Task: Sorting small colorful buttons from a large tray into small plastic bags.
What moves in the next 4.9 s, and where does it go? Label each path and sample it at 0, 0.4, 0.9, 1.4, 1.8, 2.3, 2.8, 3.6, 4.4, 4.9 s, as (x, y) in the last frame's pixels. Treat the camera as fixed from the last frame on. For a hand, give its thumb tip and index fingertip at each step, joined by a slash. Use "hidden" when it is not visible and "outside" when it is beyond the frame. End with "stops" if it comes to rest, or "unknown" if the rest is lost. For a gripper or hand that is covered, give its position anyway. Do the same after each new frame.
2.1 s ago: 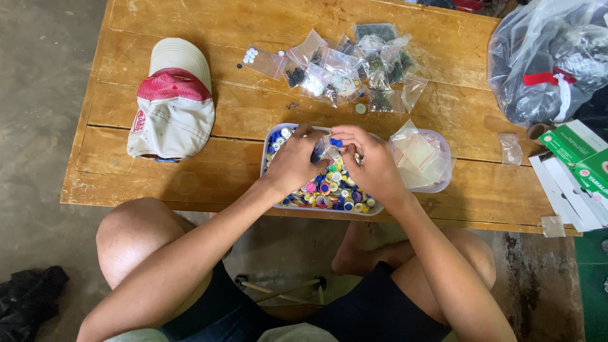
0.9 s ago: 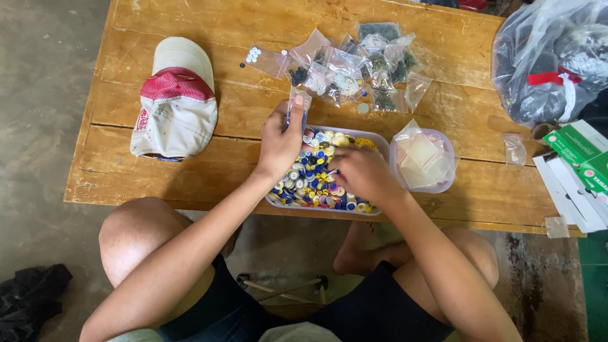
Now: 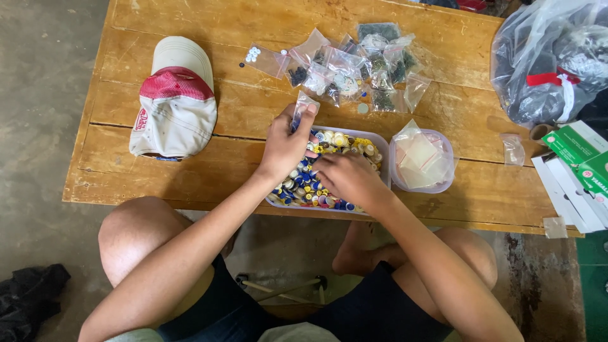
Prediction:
small zip bag of blue buttons: (303, 112) (304, 113) (305, 113) (307, 119) (312, 125) (313, 125) (311, 123) (321, 127) (320, 124) (304, 106)
blue button: hidden hidden hidden (313, 166) (334, 138) (334, 136) (337, 133) (352, 124) hidden hidden
left hand: (312, 105)/(316, 121) (315, 107)/(317, 124) (314, 106)/(316, 125) (321, 120)/(313, 118) (327, 134)/(322, 114) (329, 134)/(327, 115) (325, 132)/(322, 114) (340, 124)/(338, 120) (338, 130)/(331, 108) (310, 103)/(312, 89)
right hand: (318, 171)/(315, 172) (325, 167)/(321, 166) (311, 185)/(308, 177) (312, 167)/(306, 163) (334, 141)/(334, 136) (339, 136)/(336, 130) (340, 136)/(341, 130) (355, 127)/(357, 119) (361, 123)/(352, 108) (321, 168)/(315, 156)

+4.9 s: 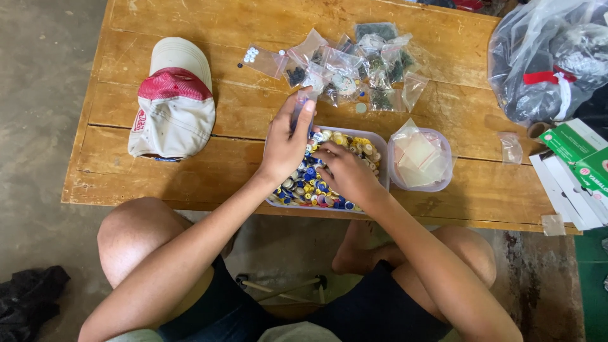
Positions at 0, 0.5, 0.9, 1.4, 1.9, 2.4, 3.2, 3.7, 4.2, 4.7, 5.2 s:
small zip bag of blue buttons: (303, 106) (308, 115) (310, 116) (310, 116) (312, 128) (311, 130) (307, 124) (319, 139) (323, 145) (322, 139) (306, 121)
left hand: (308, 104)/(311, 89) (319, 110)/(312, 99) (321, 111)/(313, 102) (319, 110)/(315, 107) (333, 132)/(321, 120) (327, 141)/(324, 120) (325, 132)/(320, 114) (334, 151)/(333, 128) (335, 161)/(336, 135) (337, 148)/(331, 129) (319, 118)/(317, 130)
right hand: (320, 168)/(314, 157) (312, 180)/(309, 167) (309, 182)/(307, 175) (313, 178)/(310, 175) (326, 152)/(323, 137) (334, 146)/(331, 132) (341, 136)/(341, 125) (340, 136)/(338, 125) (348, 133)/(347, 121) (357, 127)/(353, 120) (347, 159)/(346, 156)

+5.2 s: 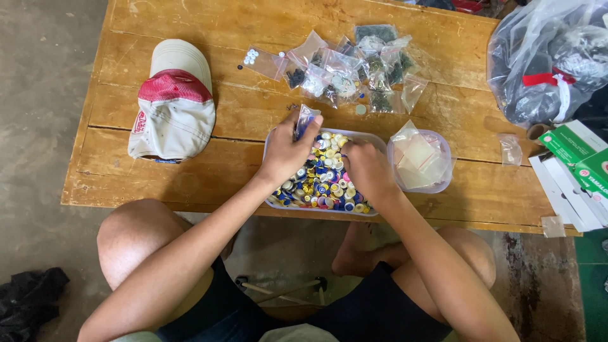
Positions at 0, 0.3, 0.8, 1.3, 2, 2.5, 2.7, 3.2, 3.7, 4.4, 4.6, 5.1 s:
small zip bag of blue buttons: (305, 121) (305, 122) (309, 122) (308, 120) (310, 121) (310, 121) (311, 121) (311, 121) (312, 122) (321, 129) (319, 130) (322, 136)
left hand: (318, 118)/(316, 130) (322, 125)/(313, 131) (319, 118)/(317, 125) (317, 115)/(315, 125) (318, 117)/(315, 126) (318, 118)/(316, 127) (319, 117)/(317, 126) (321, 118)/(317, 126) (321, 119)/(317, 129) (323, 119)/(330, 123) (333, 130)/(334, 121) (334, 134)/(338, 125)
right hand: (346, 158)/(345, 156) (341, 153)/(340, 149) (325, 166)/(321, 168) (318, 177)/(317, 170) (321, 165)/(312, 158) (320, 171)/(309, 162) (323, 171)/(311, 165) (317, 179)/(310, 176) (317, 181)/(315, 179) (352, 129)/(349, 120) (352, 128)/(347, 117) (355, 129)/(340, 118)

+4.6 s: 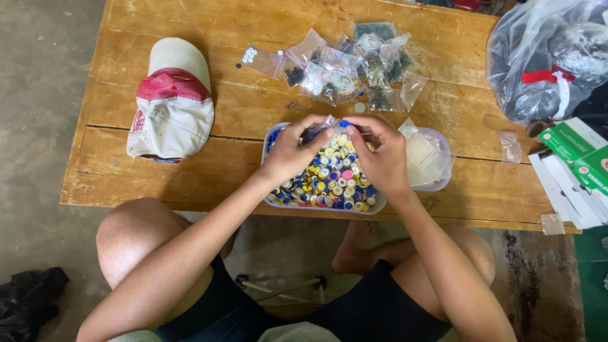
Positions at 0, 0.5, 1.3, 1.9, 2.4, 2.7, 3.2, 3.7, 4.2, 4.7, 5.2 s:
small zip bag of blue buttons: (318, 130) (321, 136) (329, 145) (328, 143) (330, 139) (336, 128) (334, 127) (333, 128) (330, 130) (347, 104) (353, 122)
left hand: (332, 130)/(333, 121) (333, 134)/(337, 125) (321, 122)/(338, 127) (323, 122)/(343, 126) (346, 142)/(344, 132) (350, 153)/(341, 136) (348, 148)/(339, 135) (340, 155)/(334, 143) (331, 119)/(334, 112) (310, 106)/(310, 101) (326, 173)/(321, 158)
right hand: (351, 128)/(347, 117) (354, 129)/(339, 118) (347, 131)/(338, 126) (347, 134)/(353, 108) (347, 130)/(345, 125) (355, 123)/(353, 123) (346, 129)/(348, 122) (343, 134)/(348, 123) (349, 123)/(346, 120) (367, 97)/(366, 95) (366, 126)/(363, 123)

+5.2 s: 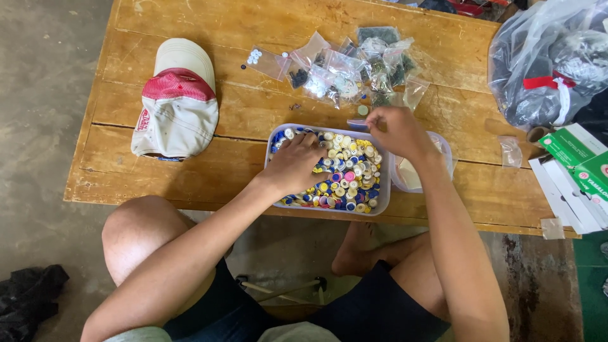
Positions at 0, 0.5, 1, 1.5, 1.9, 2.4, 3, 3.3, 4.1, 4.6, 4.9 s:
small clear zip bag: hidden (406, 140) (411, 132) (332, 125) (344, 124) (318, 132) (328, 140) (334, 144) (333, 136) (316, 141) (317, 144)
left hand: (330, 173)/(324, 159) (315, 178)/(321, 149) (330, 170)/(326, 152) (342, 142)/(343, 137) (338, 135)/(339, 136) (303, 104)/(320, 116) (342, 125)/(346, 117) (343, 122)/(350, 147) (341, 137)/(340, 131) (326, 148)/(322, 136) (329, 151)/(319, 141)
right hand: (369, 128)/(366, 125) (396, 147)/(408, 138) (405, 130)/(413, 129) (355, 128)/(350, 125) (367, 116)/(363, 114) (325, 159)/(323, 153) (334, 139)/(335, 135) (341, 144)/(339, 135) (353, 140)/(346, 128) (347, 161)/(350, 145) (333, 159)/(341, 141)

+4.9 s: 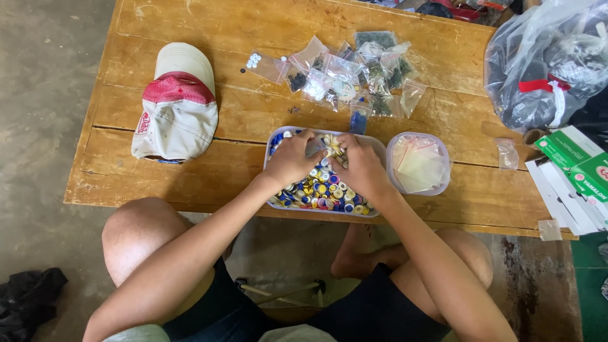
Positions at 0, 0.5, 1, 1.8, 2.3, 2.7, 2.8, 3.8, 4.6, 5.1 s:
white button: hidden (334, 154) (336, 147) (338, 146) (340, 145) (340, 143) (339, 143) (330, 146) hidden hidden
left hand: (327, 153)/(317, 143) (330, 152)/(322, 146) (329, 153)/(325, 144) (326, 163)/(329, 141) (328, 166)/(329, 140) (332, 164)/(330, 138) (334, 166)/(333, 138) (334, 164)/(336, 144) (322, 161)/(325, 143) (311, 158)/(318, 141)
right hand: (331, 161)/(339, 143) (328, 161)/(328, 147) (338, 156)/(330, 148) (342, 155)/(335, 149) (341, 155)/(334, 151) (339, 153)/(333, 149) (339, 152)/(333, 149) (337, 153)/(328, 146) (341, 163)/(332, 154) (326, 176)/(321, 168)

